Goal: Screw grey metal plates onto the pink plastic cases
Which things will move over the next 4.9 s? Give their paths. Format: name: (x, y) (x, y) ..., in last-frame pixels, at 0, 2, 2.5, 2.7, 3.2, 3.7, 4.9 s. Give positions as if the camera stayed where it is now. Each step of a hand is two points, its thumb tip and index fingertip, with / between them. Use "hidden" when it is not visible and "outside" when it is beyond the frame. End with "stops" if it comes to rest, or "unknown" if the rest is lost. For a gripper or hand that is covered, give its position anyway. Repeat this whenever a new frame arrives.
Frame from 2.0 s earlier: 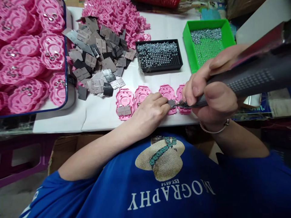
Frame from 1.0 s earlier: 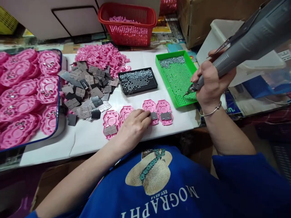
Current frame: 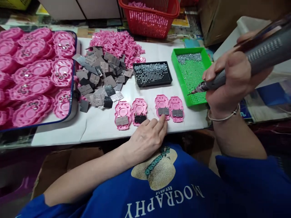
grey electric screwdriver: (252, 62) (210, 90) (201, 89) (200, 91) (199, 97) (233, 67) (286, 39)
pink case with grey plate: (162, 107) (164, 106) (164, 107) (164, 107) (164, 107) (168, 107) (168, 109)
right hand: (239, 47)/(255, 30) (197, 85)/(198, 66) (187, 90)/(194, 71) (183, 92)/(194, 75) (173, 104)/(180, 96) (207, 71)/(211, 52) (229, 54)/(234, 49)

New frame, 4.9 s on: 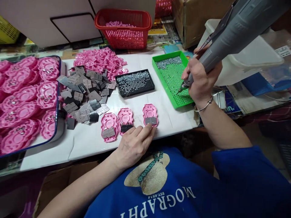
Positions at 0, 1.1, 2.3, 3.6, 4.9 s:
grey electric screwdriver: (230, 42) (176, 90) (145, 99) (148, 99) (185, 87)
pink case with black plate: (126, 121) (126, 121) (126, 121) (126, 121) (137, 119)
left hand: (150, 134)/(155, 128) (151, 137)/(153, 130) (151, 138)/(154, 129) (152, 137)/(153, 129) (138, 127)/(140, 122)
right hand: (189, 60)/(195, 54) (173, 69)/(164, 58) (124, 111)/(129, 75) (126, 112)/(136, 94) (182, 70)/(186, 60)

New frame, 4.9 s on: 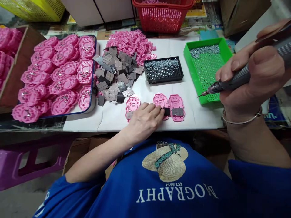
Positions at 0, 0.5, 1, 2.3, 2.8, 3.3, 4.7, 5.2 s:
grey electric screwdriver: (248, 73) (277, 57) outside hidden hidden (196, 79) (192, 81) (246, 61)

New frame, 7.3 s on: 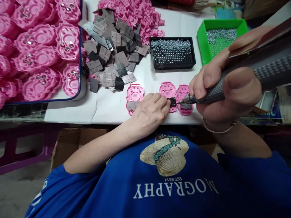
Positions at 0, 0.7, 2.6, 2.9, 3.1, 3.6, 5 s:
grey electric screwdriver: (243, 74) (242, 72) hidden hidden (240, 71) (233, 73) hidden
pink case with black plate: (168, 97) (168, 97) (169, 97) (169, 98) (168, 98) (169, 97) (176, 96)
left hand: (167, 106)/(167, 104) (168, 106)/(167, 105) (167, 118)/(174, 112) (168, 121)/(172, 115) (168, 121)/(171, 115) (168, 121)/(171, 115) (170, 113)/(178, 108)
right hand: (231, 77)/(235, 47) (200, 89)/(208, 64) unknown

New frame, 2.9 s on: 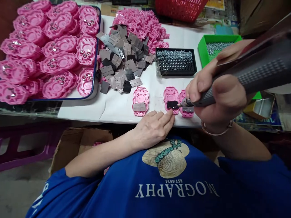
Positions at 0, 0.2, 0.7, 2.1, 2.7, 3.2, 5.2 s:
grey electric screwdriver: (241, 78) (229, 77) (224, 79) outside outside outside hidden
pink case with black plate: (171, 101) (172, 101) (172, 101) (169, 100) (175, 100) (175, 100) (179, 100)
left hand: (170, 122)/(174, 117) (171, 122)/(174, 117) (170, 122)/(173, 117) (172, 115)/(180, 110) (176, 112)/(184, 109) stops
right hand: (214, 81)/(224, 57) (200, 85)/(211, 63) (187, 89)/(196, 77) outside (290, 47)/outside (290, 48)/outside unknown

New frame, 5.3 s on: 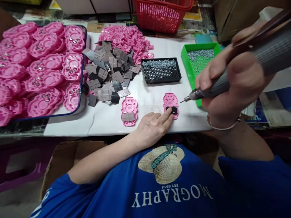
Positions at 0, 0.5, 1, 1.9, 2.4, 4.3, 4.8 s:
grey electric screwdriver: (241, 70) (205, 76) (205, 75) (240, 81) hidden hidden hidden
pink case with grey plate: (130, 111) (130, 111) (130, 111) (134, 110) (165, 106) stops
pink case with black plate: (171, 106) (170, 106) (169, 106) (178, 105) stops
left hand: (165, 120)/(172, 115) (167, 121)/(172, 115) (166, 121)/(173, 114) (133, 121)/(136, 116) (166, 115)/(168, 111) (164, 114)/(167, 110) (163, 114)/(167, 111)
right hand: (239, 56)/(245, 37) (180, 82)/(188, 65) (173, 87)/(181, 77) (256, 51)/(272, 31) unknown

